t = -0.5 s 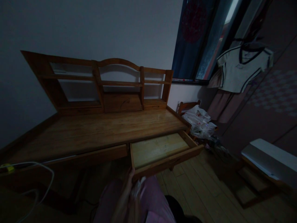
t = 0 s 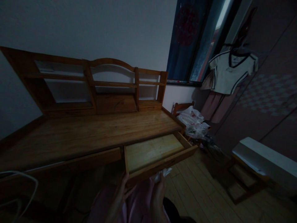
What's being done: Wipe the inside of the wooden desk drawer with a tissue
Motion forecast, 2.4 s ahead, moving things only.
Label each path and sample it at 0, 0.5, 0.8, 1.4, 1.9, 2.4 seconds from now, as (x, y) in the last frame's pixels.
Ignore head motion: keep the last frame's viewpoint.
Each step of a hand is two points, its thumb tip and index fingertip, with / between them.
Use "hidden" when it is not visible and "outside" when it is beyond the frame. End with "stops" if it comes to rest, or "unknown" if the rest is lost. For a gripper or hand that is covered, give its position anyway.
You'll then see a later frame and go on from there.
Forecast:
white tissue: (165, 173) (167, 170) (187, 156) (195, 149) (194, 149) (199, 149)
right hand: (161, 172)/(155, 163) (164, 175)/(160, 166) (182, 157)/(178, 156) (192, 149)/(188, 146) (190, 151)/(187, 147) (194, 148)/(190, 146)

